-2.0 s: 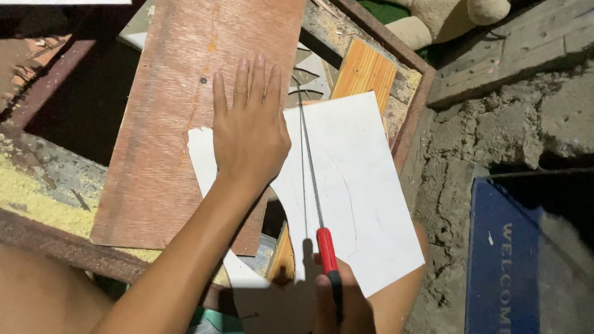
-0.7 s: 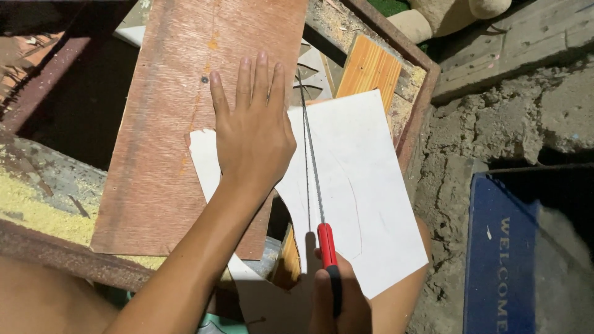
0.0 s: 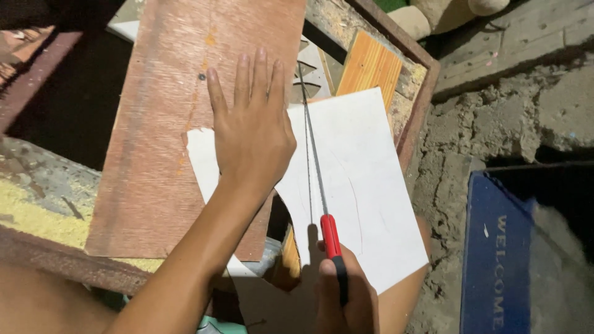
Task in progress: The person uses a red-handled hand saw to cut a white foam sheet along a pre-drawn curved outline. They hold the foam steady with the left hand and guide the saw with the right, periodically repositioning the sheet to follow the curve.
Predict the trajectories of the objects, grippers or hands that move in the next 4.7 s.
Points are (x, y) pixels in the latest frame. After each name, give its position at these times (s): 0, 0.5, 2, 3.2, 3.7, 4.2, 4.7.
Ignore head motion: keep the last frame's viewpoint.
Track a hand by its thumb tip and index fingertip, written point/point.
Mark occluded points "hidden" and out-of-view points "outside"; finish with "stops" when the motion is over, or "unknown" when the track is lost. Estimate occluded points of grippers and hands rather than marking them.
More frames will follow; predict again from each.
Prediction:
red-handled hand saw: (327, 219) (315, 202) (346, 213) (336, 259) (329, 236) (321, 198) (322, 172)
white foam sheet with curved cutout: (340, 197) (338, 199) (345, 202) (343, 202) (343, 209) (344, 198) (347, 196)
left hand: (284, 107)/(280, 60) (281, 109)/(279, 61) (286, 122)/(285, 78) (287, 123)/(285, 80) (291, 123)/(285, 79) (279, 127)/(280, 82) (285, 123)/(281, 79)
right hand: (328, 262)/(318, 245) (314, 240)/(294, 235) (329, 255)/(311, 255) (342, 306)/(326, 293) (329, 295)/(321, 276) (323, 234)/(301, 236) (325, 205)/(306, 213)

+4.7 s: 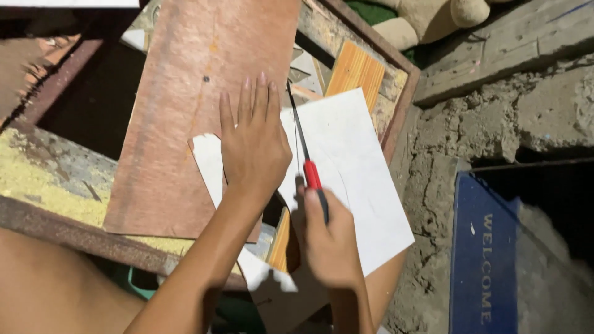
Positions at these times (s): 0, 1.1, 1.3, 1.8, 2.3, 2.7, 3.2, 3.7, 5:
red-handled hand saw: (309, 164) (334, 260) (312, 200) (309, 193) (306, 190) (305, 183) (307, 186) (307, 181) (323, 205)
left hand: (276, 122)/(273, 82) (280, 127)/(276, 87) (279, 127)/(276, 85) (276, 128)/(273, 87) (276, 128)/(273, 87) (278, 128)/(275, 86) (275, 125)/(274, 82) (277, 124)/(274, 85) (282, 128)/(285, 85)
right hand: (311, 192)/(295, 201) (346, 300)/(320, 315) (309, 233)/(298, 254) (307, 223)/(304, 256) (303, 219)/(302, 252) (301, 211)/(293, 237) (301, 214)/(301, 245) (306, 208)/(307, 242) (331, 248)/(330, 221)

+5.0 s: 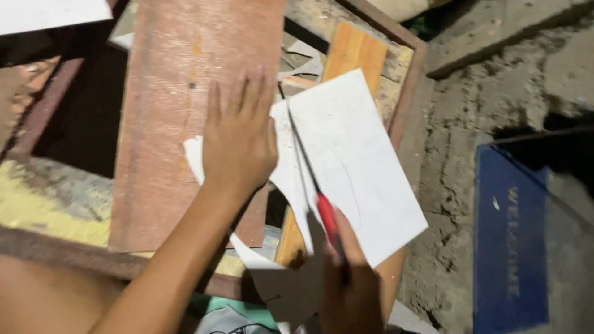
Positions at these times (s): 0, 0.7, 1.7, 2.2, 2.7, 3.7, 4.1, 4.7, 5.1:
red-handled hand saw: (322, 198) (325, 220) (315, 185) (328, 165) (317, 171) (341, 229) (351, 253) (312, 168) (303, 139)
white foam sheet with curved cutout: (330, 178) (331, 180) (329, 203) (336, 173) (336, 174) (332, 172) (333, 174) (336, 182) (331, 156)
left hand: (273, 121)/(272, 74) (273, 115)/(268, 71) (277, 115)/(269, 71) (270, 117)/(267, 75) (270, 121)/(268, 78) (273, 112)/(266, 70) stops
right hand: (332, 243)/(331, 213) (341, 284)/(338, 239) (324, 234)/(326, 199) (355, 197)/(347, 170) (334, 212)/(321, 185) unknown

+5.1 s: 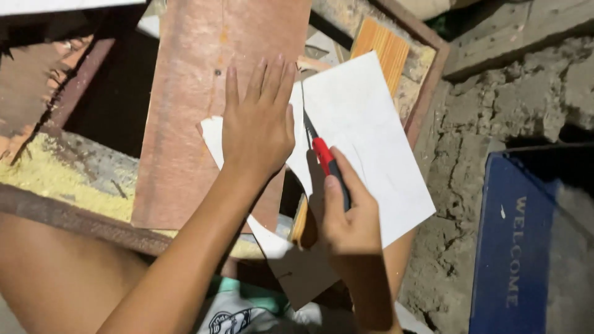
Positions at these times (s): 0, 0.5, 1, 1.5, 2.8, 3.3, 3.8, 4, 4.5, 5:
red-handled hand saw: (318, 142) (318, 147) (350, 232) (333, 182) (315, 122) (417, 228) (378, 225) (366, 224) (304, 111) (319, 118)
white foam sheet with curved cutout: (343, 160) (345, 165) (345, 167) (344, 158) (348, 187) (339, 179) (345, 161) (342, 155) (347, 150) (341, 159)
left hand: (290, 109)/(294, 68) (285, 114)/(285, 72) (287, 114)/(289, 71) (285, 111)/(278, 63) (292, 121)/(294, 81) (286, 112)/(281, 68) (281, 107)/(286, 66) (284, 106)/(288, 64) (286, 106)/(283, 61) (289, 111)/(286, 66)
right hand: (332, 182)/(332, 152) (333, 181)/(330, 152) (345, 242)/(345, 206) (341, 221)/(343, 188) (328, 136)/(328, 114) (454, 278)/(439, 226) unknown

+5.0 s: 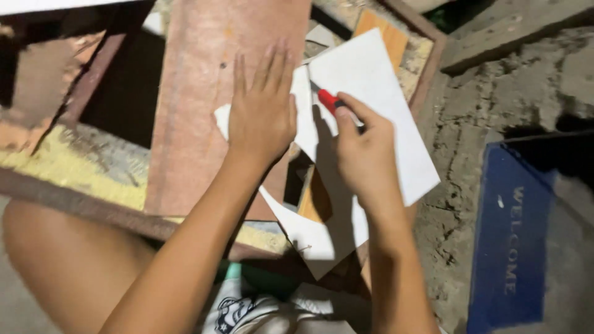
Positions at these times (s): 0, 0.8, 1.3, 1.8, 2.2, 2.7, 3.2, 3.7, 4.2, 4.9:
red-handled hand saw: (326, 96) (348, 158) (362, 195) (322, 138) (420, 148) (446, 118) outside (416, 194) (392, 238) (380, 230)
white foam sheet with curved cutout: (345, 139) (348, 149) (347, 144) (350, 154) (435, 184) (444, 152) (318, 202) (324, 145) (322, 140) (317, 139)
left hand: (295, 93)/(293, 47) (298, 92)/(295, 47) (298, 93)/(296, 49) (300, 99)/(299, 50) (371, 198)/(362, 157) (401, 164)/(384, 180) (293, 191)/(282, 207) (296, 136)/(283, 92) (298, 136)/(288, 94) (295, 128)/(289, 86)

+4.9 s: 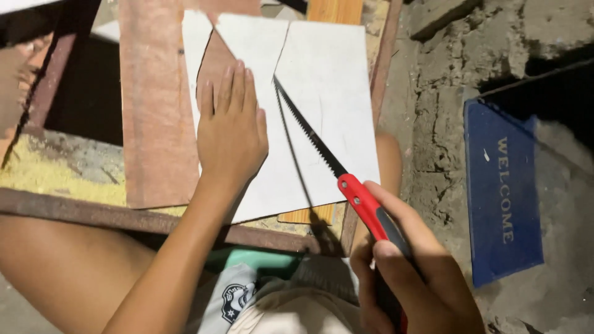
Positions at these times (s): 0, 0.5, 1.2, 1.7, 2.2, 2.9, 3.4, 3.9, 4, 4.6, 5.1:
red-handled hand saw: (346, 180) (306, 141) (319, 136) (315, 142) (322, 136) (306, 123) (281, 85) (285, 87) (283, 84) (316, 28) (395, 6)
white foam sheet with curved cutout: (286, 115) (287, 112) (296, 111) (297, 109) (291, 108) (290, 106) (294, 106) (296, 112) (294, 109) (292, 117) (291, 121)
left hand: (262, 108)/(249, 67) (260, 109)/(249, 66) (263, 105)/(253, 65) (265, 103)/(253, 65) (262, 106)/(252, 66) (263, 106)/(252, 67) (265, 106)/(253, 66) (267, 107)/(255, 66) (266, 105)/(254, 65) (260, 97)/(250, 54) (258, 97)/(252, 52)
right hand: (380, 231)/(365, 178) (313, 200)/(311, 147) (335, 200)/(322, 142) (328, 200)/(321, 143) (347, 170)/(329, 135) (321, 157)/(310, 121) (282, 104)/(286, 81) (279, 100)/(283, 78) (282, 102)/(286, 80) (325, 46)/(322, 31) (434, 33)/outside

